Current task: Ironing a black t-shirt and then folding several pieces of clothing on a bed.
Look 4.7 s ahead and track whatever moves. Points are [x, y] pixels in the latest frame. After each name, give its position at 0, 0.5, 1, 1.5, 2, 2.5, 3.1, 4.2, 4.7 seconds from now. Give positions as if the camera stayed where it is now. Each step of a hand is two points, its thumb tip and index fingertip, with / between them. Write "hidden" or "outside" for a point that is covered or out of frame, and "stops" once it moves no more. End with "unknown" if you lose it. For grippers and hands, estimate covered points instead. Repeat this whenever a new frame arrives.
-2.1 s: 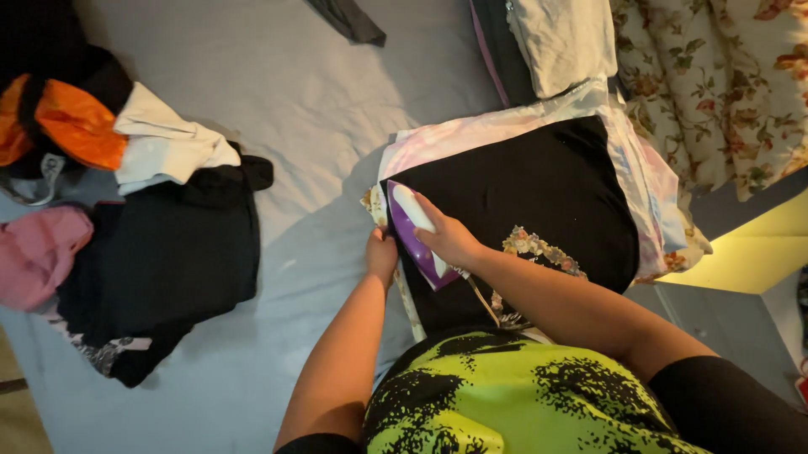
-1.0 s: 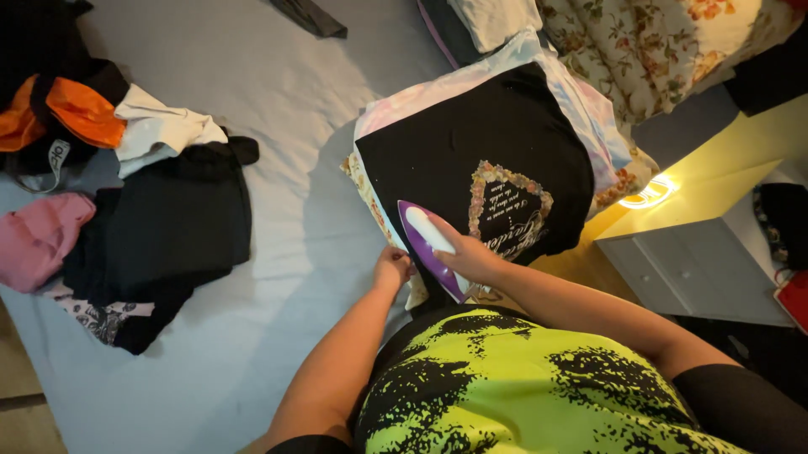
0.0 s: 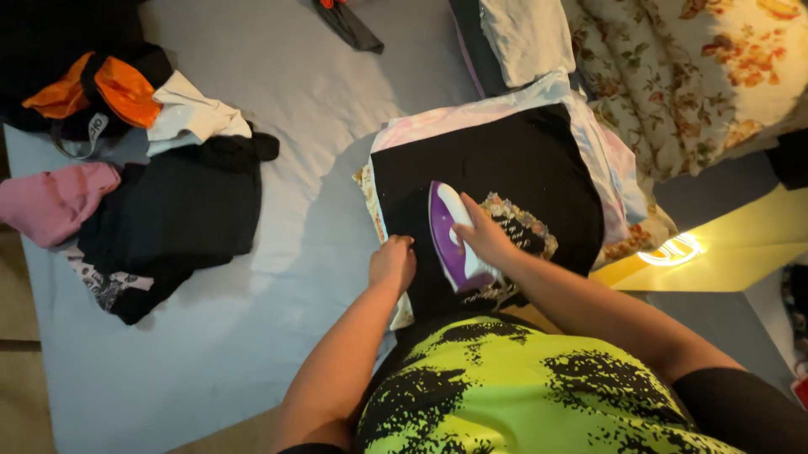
purple and white iron: [457, 236] [464, 226] [453, 222] [448, 222] [451, 227] [524, 229] [597, 203] [611, 175] [614, 177]
black t-shirt with floral print: [490, 208] [498, 192] stops
left hand: [408, 251]/[411, 242] [416, 191]/[409, 180] [364, 183]/[361, 187] [382, 193]/[378, 184] [365, 189]/[362, 189] [419, 183]/[419, 161] [533, 181]/[533, 171] [520, 131]/[514, 120] [492, 111]/[488, 119]
right hand: [455, 227]/[466, 194] [470, 230]/[476, 195] [456, 231]/[459, 192] [450, 234]/[454, 193] [455, 240]/[459, 199] [532, 233]/[550, 200] [606, 215]/[612, 178] [616, 197]/[620, 156] [622, 200]/[628, 158]

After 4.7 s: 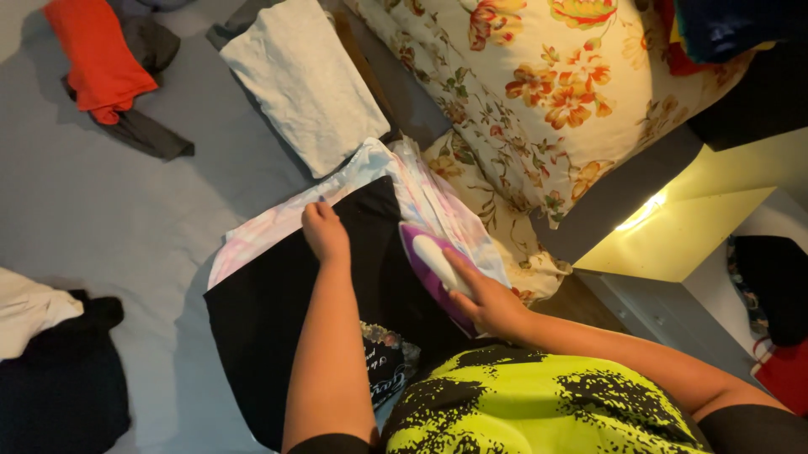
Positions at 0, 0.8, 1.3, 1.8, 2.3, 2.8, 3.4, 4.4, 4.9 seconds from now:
purple and white iron: [437, 274] [406, 290] [417, 273] [426, 291] [366, 295] [379, 234] [367, 233] [354, 272] [349, 271]
left hand: [325, 199]/[325, 207] [393, 317]/[356, 283] [393, 331]/[362, 291] [388, 324]/[360, 290] [347, 311]/[318, 286] [349, 308]/[318, 285] [349, 307]/[317, 284] [333, 307]/[306, 286] [333, 306]/[306, 286]
right hand: [452, 297]/[446, 250] [409, 296]/[392, 252] [418, 263]/[412, 223] [432, 294]/[410, 253] [375, 305]/[355, 276] [366, 228]/[371, 200] [357, 228]/[359, 203] [344, 269]/[337, 241] [337, 268]/[330, 242]

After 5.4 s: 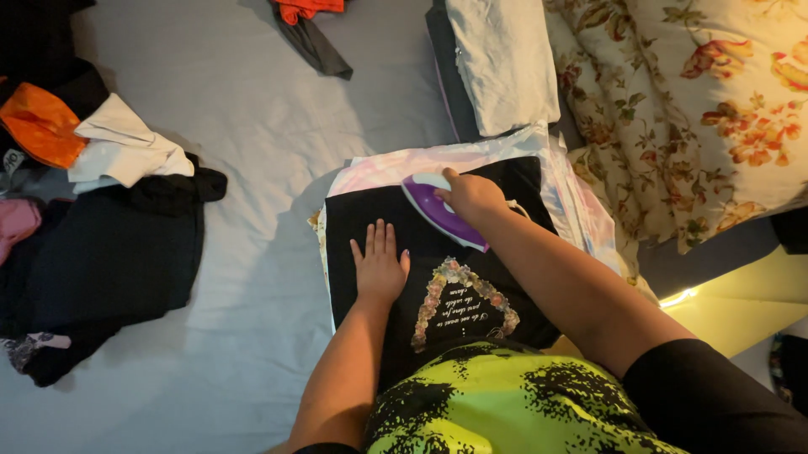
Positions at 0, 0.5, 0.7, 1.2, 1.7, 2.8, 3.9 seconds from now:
purple and white iron: [444, 209] [480, 225] [500, 267] [495, 281] [518, 318] [479, 278] [423, 283]
left hand: [406, 253]/[387, 224] [407, 262]/[381, 233] [452, 292]/[441, 256] [462, 308]/[455, 270] [466, 318]/[440, 274] [445, 319]/[428, 278] [373, 311]/[379, 288]
right hand: [437, 193]/[448, 178] [472, 213]/[481, 184] [491, 254]/[477, 215] [491, 285]/[476, 251] [518, 323]/[500, 280] [481, 283]/[468, 242] [431, 276]/[438, 242]

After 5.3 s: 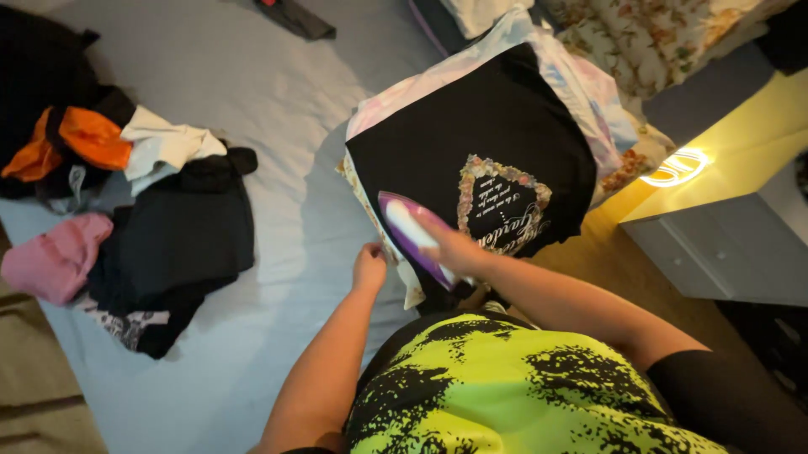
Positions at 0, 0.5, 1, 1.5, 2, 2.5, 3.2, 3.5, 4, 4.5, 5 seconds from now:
purple and white iron: [417, 238] [491, 221] [679, 173] [708, 140] [682, 145] [695, 120] stops
black t-shirt with floral print: [473, 170] [473, 170] [473, 170] [473, 170] [473, 170] [473, 170] [446, 203] [477, 199] [562, 124] [570, 143] outside
left hand: [381, 252]/[378, 246] [453, 183]/[459, 179] [712, 150]/[691, 121] [738, 135]/[737, 95] [700, 140]/[694, 107] [610, 145]/[620, 129] [564, 151]/[566, 140] [524, 55]/[526, 49] outside [597, 58]/[586, 53] outside
right hand: [421, 248]/[415, 208] [512, 265]/[513, 211] [678, 218]/[694, 186] [705, 168]/[724, 144] [696, 166]/[715, 145] [659, 176]/[654, 154] [557, 239]/[560, 226] [591, 191]/[588, 186] outside/[796, 5] [717, 57]/[708, 19] outside

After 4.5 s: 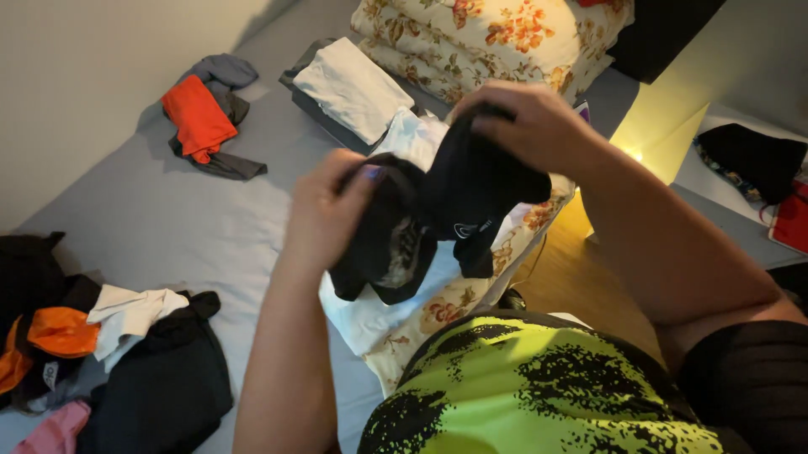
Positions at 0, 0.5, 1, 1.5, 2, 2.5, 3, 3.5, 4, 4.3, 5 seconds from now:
black t-shirt with floral print: [436, 208] [365, 68] [388, 231] [361, 235] [358, 226] [364, 210] [386, 212] [393, 207] [372, 201] [371, 208] [354, 220]
left hand: [375, 175]/[369, 171] [293, 161]/[289, 146] [414, 329]/[410, 319] [388, 232]/[375, 229] [377, 245]/[373, 245] [319, 288]/[304, 271] [322, 366]/[320, 357] [288, 315]/[291, 320] [316, 271]/[315, 263] [382, 215]/[377, 214] [409, 197]/[389, 172]
right hand: [475, 135]/[454, 112] [571, 49]/[555, 33] [514, 232]/[494, 225] [436, 158]/[429, 160] [462, 175]/[447, 153] [379, 279]/[361, 278] [398, 280]/[388, 272] [372, 277]/[348, 248] [403, 176]/[393, 162] [414, 158]/[418, 145] [422, 155]/[400, 123]

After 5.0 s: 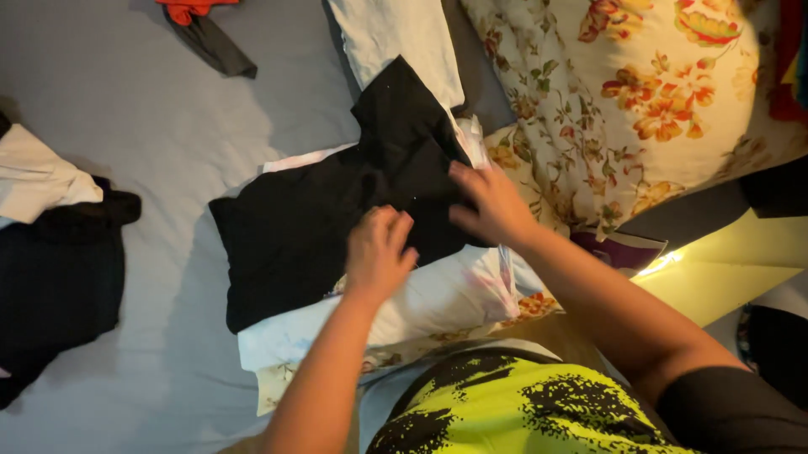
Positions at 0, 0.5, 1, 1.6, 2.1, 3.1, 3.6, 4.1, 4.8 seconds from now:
black t-shirt with floral print: [347, 214] [356, 233] [354, 233] [363, 224] [372, 230] [398, 218] [370, 221] [369, 215] [382, 222]
left hand: [412, 251]/[406, 216] [413, 311]/[434, 278] [298, 293]/[302, 277] [279, 313]/[282, 300] [272, 276]/[274, 263] [249, 287]/[246, 290] [285, 243]/[285, 237] [336, 184]/[333, 173] [357, 156]/[350, 148]
right hand: [455, 216]/[452, 169] [509, 283]/[478, 273] [379, 306]/[374, 293] [355, 308]/[354, 304] [338, 267]/[326, 243] [312, 331]/[288, 303] [393, 220]/[399, 217] [441, 148]/[441, 134] [460, 114]/[459, 105]

